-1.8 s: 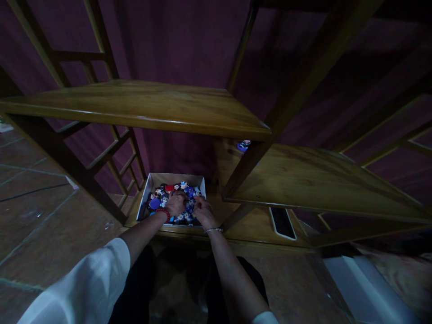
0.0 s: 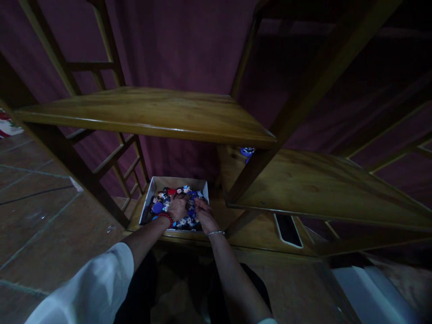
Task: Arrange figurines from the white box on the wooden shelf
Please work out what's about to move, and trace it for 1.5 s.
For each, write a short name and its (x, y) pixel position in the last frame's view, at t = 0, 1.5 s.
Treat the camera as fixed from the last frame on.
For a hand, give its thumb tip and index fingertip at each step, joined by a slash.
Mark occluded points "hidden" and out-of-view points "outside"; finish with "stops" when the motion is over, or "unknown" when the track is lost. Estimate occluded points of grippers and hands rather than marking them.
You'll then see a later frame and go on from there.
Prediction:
left hand: (188, 207)/(191, 197) (200, 207)/(201, 201)
right hand: (194, 207)/(193, 200) (201, 214)/(200, 207)

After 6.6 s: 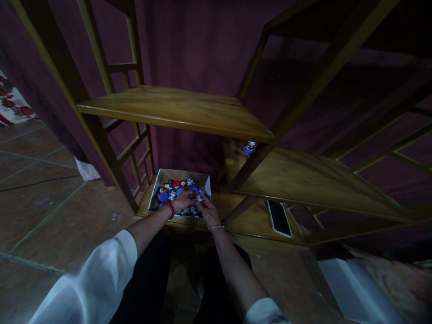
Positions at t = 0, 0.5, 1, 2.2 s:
left hand: (197, 204)/(202, 197) (187, 202)/(192, 198) (190, 208)/(195, 207) (196, 206)/(198, 205)

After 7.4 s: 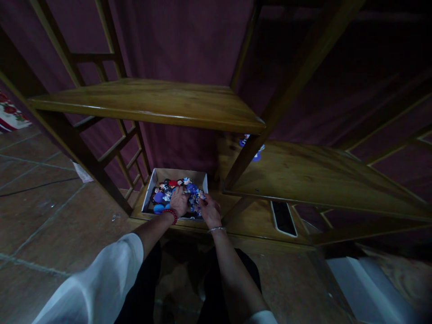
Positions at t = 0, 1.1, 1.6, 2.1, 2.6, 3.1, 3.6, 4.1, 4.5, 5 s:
small purple and white figurine: (201, 196) (202, 197) (202, 199) (201, 201) (200, 203) (199, 203) (199, 206) (195, 207) (191, 210) (187, 217)
small figurine with purple base: hidden hidden hidden (186, 204) (188, 207) (185, 208) (188, 211) (189, 218) (184, 224) (178, 231)
left hand: (188, 203)/(190, 197) (191, 207)/(190, 196) (188, 209)/(191, 201) (187, 211)/(188, 201) (186, 214)/(190, 202) (184, 210)/(186, 201) (187, 210)/(192, 203) (191, 212)/(190, 209) (187, 214)/(189, 213) (182, 222)/(184, 221)

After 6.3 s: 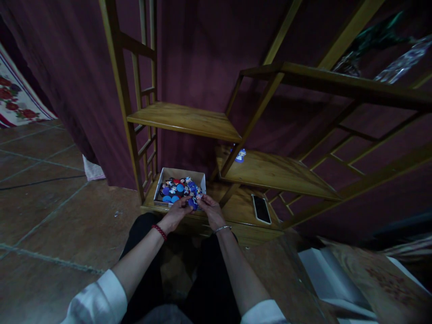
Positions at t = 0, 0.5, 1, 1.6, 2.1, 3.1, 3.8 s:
left hand: (194, 208)/(193, 197) (195, 206)/(196, 201) (192, 204)/(192, 200) (191, 199)/(190, 198) (189, 198)/(188, 198) stops

